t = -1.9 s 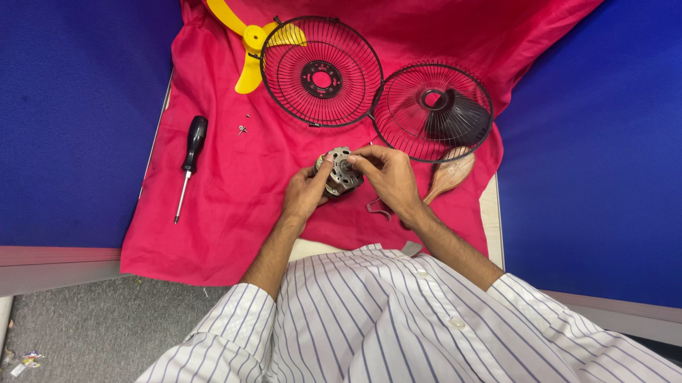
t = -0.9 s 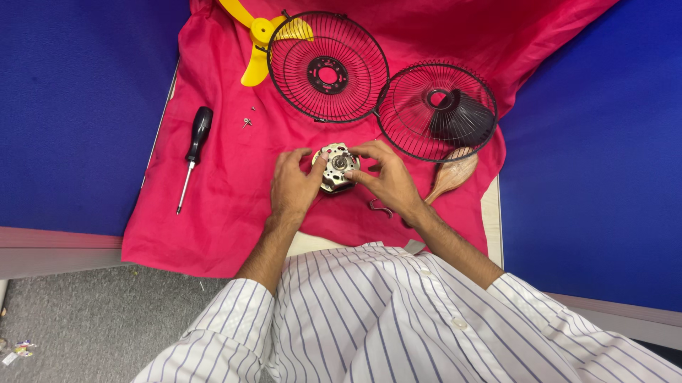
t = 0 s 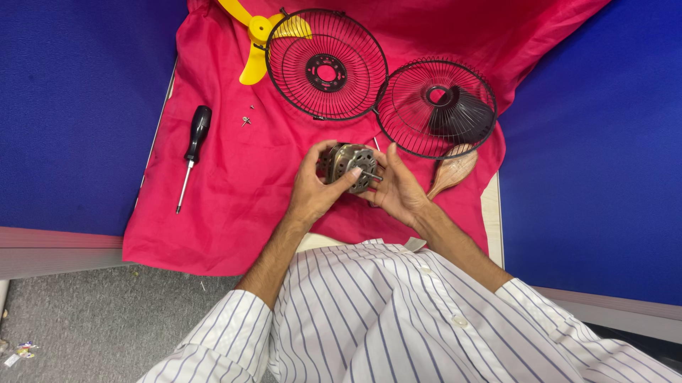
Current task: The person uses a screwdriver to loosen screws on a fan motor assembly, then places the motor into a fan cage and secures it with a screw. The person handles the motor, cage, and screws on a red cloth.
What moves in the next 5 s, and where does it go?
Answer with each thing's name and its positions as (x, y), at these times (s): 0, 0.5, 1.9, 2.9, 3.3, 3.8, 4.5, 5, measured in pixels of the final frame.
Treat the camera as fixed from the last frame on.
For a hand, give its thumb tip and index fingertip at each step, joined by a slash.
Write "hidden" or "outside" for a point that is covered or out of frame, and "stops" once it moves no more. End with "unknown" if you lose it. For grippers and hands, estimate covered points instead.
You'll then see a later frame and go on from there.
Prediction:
metal fan motor: (347, 167) (384, 168) (347, 163) (349, 170) (351, 179) (349, 178) (346, 173) (330, 170)
left hand: (357, 171)/(336, 141) (383, 178)/(354, 130) (319, 154)/(313, 146) (356, 160)/(343, 154) (358, 173)/(349, 166) (358, 171)/(351, 158) (352, 172)/(345, 160) (331, 168)/(322, 158)
right hand: (395, 141)/(359, 148) (423, 147)/(374, 150) (377, 167)/(371, 171) (361, 188)/(361, 153) (349, 197)/(351, 156) (352, 193)/(353, 155) (359, 179)/(356, 154) (358, 122)/(353, 130)

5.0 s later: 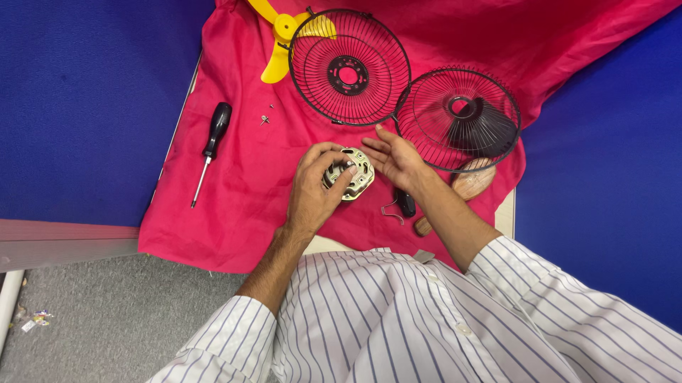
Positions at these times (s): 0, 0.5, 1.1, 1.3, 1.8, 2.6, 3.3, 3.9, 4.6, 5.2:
metal fan motor: (351, 173) (359, 176) (362, 172) (370, 177) (376, 192) (354, 156) (344, 178) (337, 183) (362, 174) (360, 174)
black wire fan cage with clips and flat hub: (348, 70) (351, 69) (369, 65) (392, 74) (429, 120) (435, 114) (420, 124) (403, 126) (430, 120) (406, 132)
left hand: (353, 171)/(344, 161) (367, 184)/(358, 171) (377, 193)/(356, 150) (380, 198)/(364, 155) (380, 204)/(360, 164) (343, 182)/(354, 133) (346, 181)/(328, 156) (336, 170)/(319, 166) (358, 162)/(342, 160) (344, 166)/(336, 158)
right hand: (381, 126)/(375, 133) (375, 116)/(365, 124) (404, 120)/(394, 123) (426, 132)/(414, 133) (454, 185)/(441, 185) (455, 176)/(441, 176) (447, 183)/(434, 184) (438, 183)/(423, 182) (456, 184)/(444, 186) (451, 192)/(432, 193)

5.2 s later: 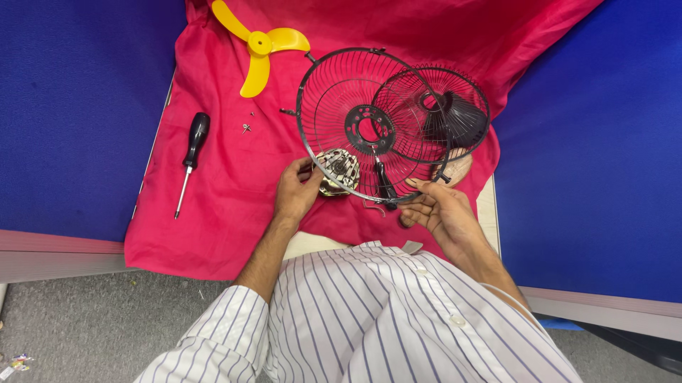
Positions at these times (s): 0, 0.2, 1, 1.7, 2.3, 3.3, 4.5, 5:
black wire fan cage with clips and flat hub: (372, 126) (362, 137) (338, 165) (338, 166) (338, 165) (336, 166) (342, 165) (333, 166)
left hand: (321, 167)/(313, 160) (310, 168)/(311, 159) (247, 157)/(286, 152) (256, 166)/(285, 156) (251, 165)/(285, 156) (232, 173)/(271, 162) (306, 173)/(308, 160) (312, 189)/(309, 166)
right hand: (426, 181)/(408, 184) (418, 188)/(403, 190) (402, 202)/(387, 202) (401, 204)/(388, 202) (401, 202)/(388, 200) (419, 189)/(396, 203) (390, 198)/(386, 186) (351, 203)/(355, 173)

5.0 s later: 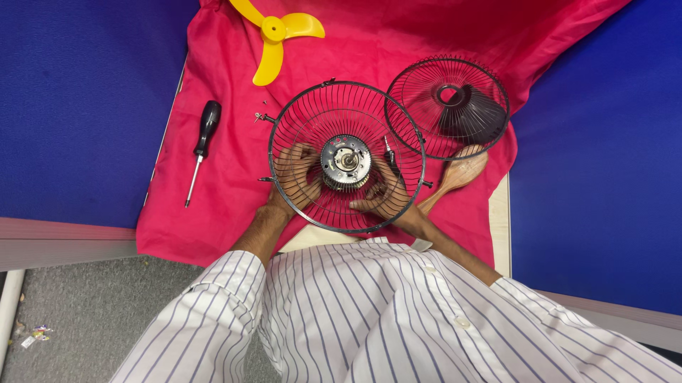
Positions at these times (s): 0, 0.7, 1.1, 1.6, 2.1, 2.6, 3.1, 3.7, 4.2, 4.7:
metal fan motor: (345, 165) (358, 171) (370, 167) (351, 162) (354, 162) (352, 164) (352, 160) (363, 159) (401, 139) (388, 155)
black wire fan cage with clips and flat hub: (346, 157) (359, 160) (374, 150) (351, 148) (352, 149) (348, 150) (350, 147) (365, 143) (408, 119) (392, 136)
left hand: (323, 180)/(321, 157) (338, 181)/(336, 159) (341, 175)/(345, 149) (323, 183)/(324, 156) (276, 141)/(269, 125) (258, 126)/(249, 115) (301, 155)/(297, 140) (338, 168)/(338, 150) (367, 148)/(371, 122) (362, 164)/(362, 135)
right hand: (363, 197)/(368, 166) (355, 194)/(363, 159) (359, 196)/(370, 160) (354, 194)/(366, 156) (348, 189)/(364, 145) (349, 191)/(364, 148) (357, 197)/(373, 155) (363, 187)/(375, 157) (387, 170)/(409, 134) (373, 182)/(393, 140)

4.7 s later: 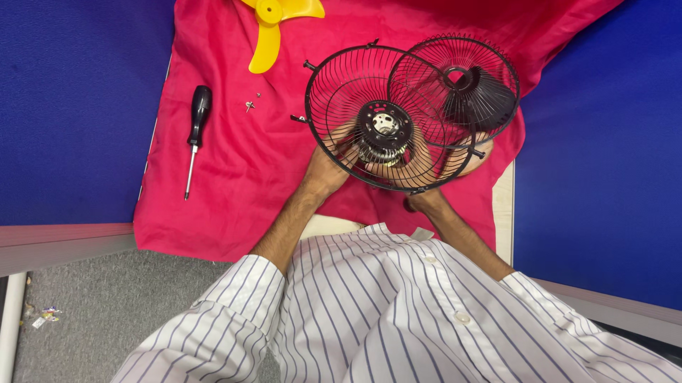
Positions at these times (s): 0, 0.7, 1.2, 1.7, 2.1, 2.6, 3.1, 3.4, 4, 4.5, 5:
metal fan motor: (384, 140) (374, 145) (368, 156) (371, 158) (381, 157) (413, 127) (424, 124) (429, 125) (423, 128) (416, 135) (417, 134)
black wire fan cage with clips and flat hub: (389, 120) (377, 118) (371, 109) (370, 122) (385, 125) (435, 90) (438, 95) (444, 97) (440, 103) (431, 110) (431, 110)
left hand: (359, 150)/(358, 120) (344, 132)/(356, 121) (300, 100)/(356, 106) (286, 106)/(357, 114) (309, 118)/(354, 130) (340, 166)/(331, 140) (310, 172)/(290, 134) (293, 162)/(287, 131) (346, 192)/(345, 152) (351, 175)/(350, 143) (313, 135)/(315, 121)
right hand: (369, 169)/(390, 125) (370, 170)/(384, 145) (353, 173)/(366, 142) (357, 177)/(358, 160) (366, 169)/(373, 154) (401, 130)/(409, 117) (417, 138)/(433, 118) (425, 137)/(444, 119) (421, 143)/(438, 124) (411, 150)/(427, 132) (412, 149)/(426, 132)

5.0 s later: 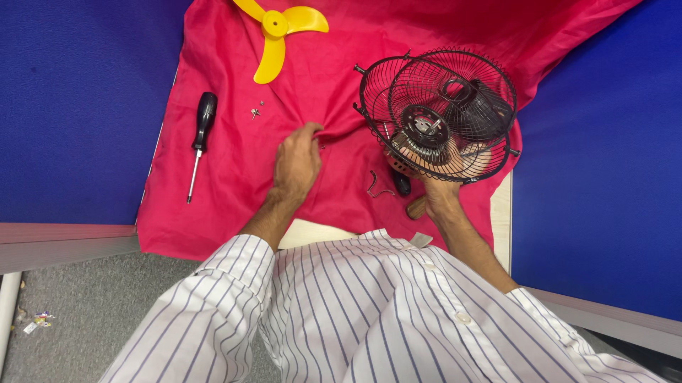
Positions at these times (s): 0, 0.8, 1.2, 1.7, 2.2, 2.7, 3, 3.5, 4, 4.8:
metal fan motor: (418, 144) (410, 145) (406, 146) (383, 143) (357, 151) (352, 153) stops
black wire fan cage with clips and flat hub: (432, 120) (422, 124) (415, 124) (389, 120) (360, 133) (349, 141) (351, 145) (361, 146) (360, 138) (356, 148)
small silver screw: hidden hidden hidden hidden hidden (256, 109) (264, 121) stops
left hand: (315, 142)/(318, 128) (320, 154)/(314, 146) (343, 173)/(333, 166) (348, 195)/(340, 191) (299, 169)/(296, 169) (267, 118)/(259, 113) (273, 135)/(283, 129) (286, 141)/(320, 137) (262, 138)/(320, 146) (295, 150)/(315, 156)
right hand: (412, 157)/(426, 141) (405, 162)/(418, 146) (403, 162)/(414, 148) (381, 169)/(390, 148) (368, 175)/(366, 161) (366, 176)/(364, 158) (366, 178)/(365, 158) (380, 179)/(379, 156) (447, 148)/(404, 145) (427, 167)/(401, 161)

